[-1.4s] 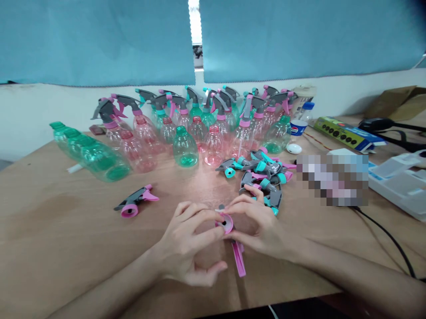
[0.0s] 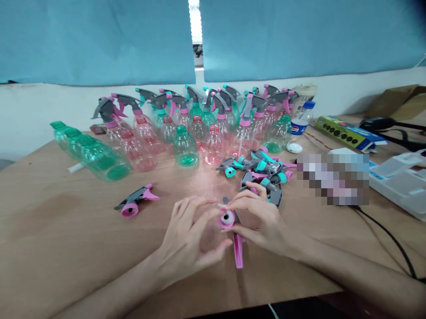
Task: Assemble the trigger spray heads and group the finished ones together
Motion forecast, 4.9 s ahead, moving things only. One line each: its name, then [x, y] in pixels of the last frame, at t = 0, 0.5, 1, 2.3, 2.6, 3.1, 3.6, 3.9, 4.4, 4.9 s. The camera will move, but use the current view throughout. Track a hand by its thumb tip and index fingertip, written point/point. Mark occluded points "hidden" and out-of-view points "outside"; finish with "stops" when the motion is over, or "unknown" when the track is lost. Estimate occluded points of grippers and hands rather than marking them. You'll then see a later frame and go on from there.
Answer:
pink and grey trigger spray head: [232, 229] [230, 230] [236, 215] [222, 186] [224, 186] [228, 185] stops
pink and grey trigger spray head: [136, 199] [136, 199] [136, 199] [201, 218] [213, 218] [210, 218] [209, 239] [214, 232] [221, 235] [218, 238]
left hand: [226, 237]/[225, 216] [225, 239]/[223, 225] [210, 219]/[222, 208] [198, 215]/[199, 204] [209, 216]/[209, 206] [211, 229]/[202, 219] [221, 240]/[211, 226] [212, 226]/[218, 220] [211, 234]/[223, 223] [212, 235]/[221, 226]
right hand: [227, 225]/[225, 214] [225, 230]/[222, 215] [233, 210]/[229, 200] [233, 196]/[228, 191] [228, 196]/[223, 188] [224, 226]/[220, 191] [213, 235]/[211, 219] [217, 229]/[213, 213] [218, 232]/[217, 218] [219, 235]/[217, 223]

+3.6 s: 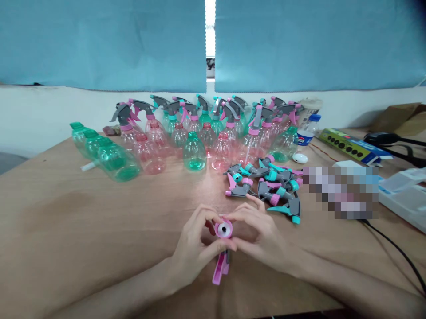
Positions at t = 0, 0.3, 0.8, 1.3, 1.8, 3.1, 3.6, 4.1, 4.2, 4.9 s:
pink and grey trigger spray head: [224, 242] [228, 235] [236, 238] [234, 240] [236, 239] [235, 237] [237, 237] [236, 238] [236, 236] [235, 242]
left hand: [234, 244]/[222, 230] [223, 230]/[229, 224] [222, 238]/[235, 227] [224, 238]/[233, 230] [222, 238]/[232, 235] [221, 237]/[231, 231] [220, 235]/[230, 232] [224, 234]/[230, 236] [224, 234]/[228, 237] [220, 234]/[225, 241]
right hand: [224, 238]/[222, 223] [228, 233]/[225, 217] [230, 236]/[229, 222] [231, 239]/[230, 227] [231, 237]/[227, 229] [227, 240]/[226, 225] [229, 239]/[226, 226] [227, 239]/[226, 228] [227, 239]/[226, 227] [224, 249]/[223, 231]

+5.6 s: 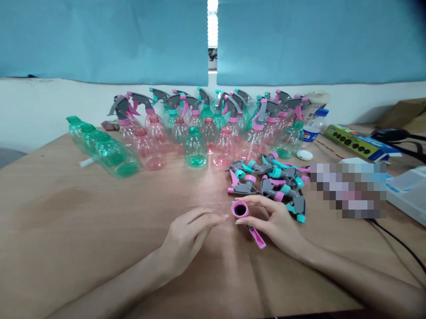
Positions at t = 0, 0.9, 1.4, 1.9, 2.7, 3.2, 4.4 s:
pink and grey trigger spray head: [245, 218] [239, 234] [239, 236] [239, 246] [242, 240] [243, 243] [241, 247]
left hand: [214, 222]/[226, 222] [217, 220]/[226, 213] [225, 223]/[232, 224] [226, 226]/[230, 224] [230, 258]/[240, 242] [232, 258]/[240, 241] [235, 272]/[239, 248]
right hand: [238, 222]/[237, 205] [231, 238]/[229, 218] [230, 243]/[228, 222] [230, 254]/[226, 230] [235, 242]/[230, 221] [235, 247]/[231, 225] [233, 252]/[230, 232]

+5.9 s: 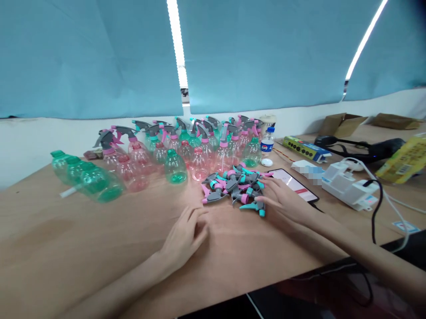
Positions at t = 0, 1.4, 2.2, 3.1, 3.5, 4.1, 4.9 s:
pink and grey trigger spray head: hidden [213, 221] [199, 221] [203, 224] [207, 215] [205, 220] [204, 220]
left hand: [205, 224]/[209, 214] [218, 232]/[218, 218] [203, 229]/[202, 218] [207, 231]/[199, 226] [203, 229]/[206, 219] [200, 229]/[206, 220] [198, 226]/[204, 222]
right hand: [258, 196]/[257, 181] [252, 184]/[255, 182] [214, 204]/[210, 193] [199, 240]/[200, 226] [204, 223]/[202, 211] [205, 229]/[200, 219] [203, 231]/[196, 218]

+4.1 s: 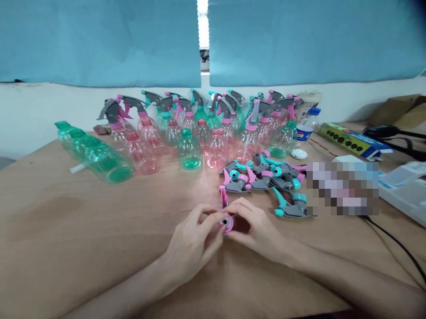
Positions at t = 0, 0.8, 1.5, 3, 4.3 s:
left hand: [219, 229]/[227, 220] [217, 225]/[225, 221] [214, 216]/[221, 213] [214, 218]/[221, 220] [217, 220]/[221, 227]
right hand: [225, 229]/[220, 217] [223, 232]/[215, 215] [222, 225]/[213, 209] [221, 231]/[214, 220] [220, 232]/[212, 217]

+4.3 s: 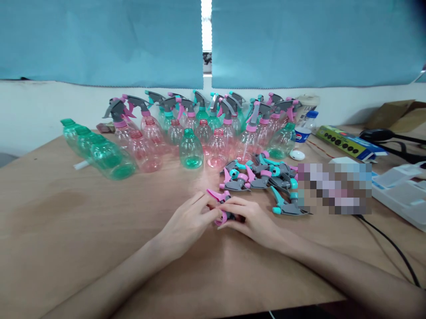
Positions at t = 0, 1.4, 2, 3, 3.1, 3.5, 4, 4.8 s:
pink and grey trigger spray head: [222, 210] [227, 216] [227, 216] [228, 218] [228, 216] [226, 219] [227, 216] [223, 224]
left hand: [217, 215]/[221, 222] [220, 230]/[229, 224] [227, 243]/[230, 229] [222, 238]/[230, 227] [221, 236]/[229, 226] [225, 235]/[230, 219] [221, 228]/[227, 221] [230, 237]/[227, 216]
right hand: [220, 227]/[213, 212] [225, 230]/[220, 214] [224, 232]/[220, 215] [226, 229]/[220, 213] [227, 228]/[221, 213] [226, 230]/[221, 217] [225, 228]/[220, 212] [225, 237]/[224, 223]

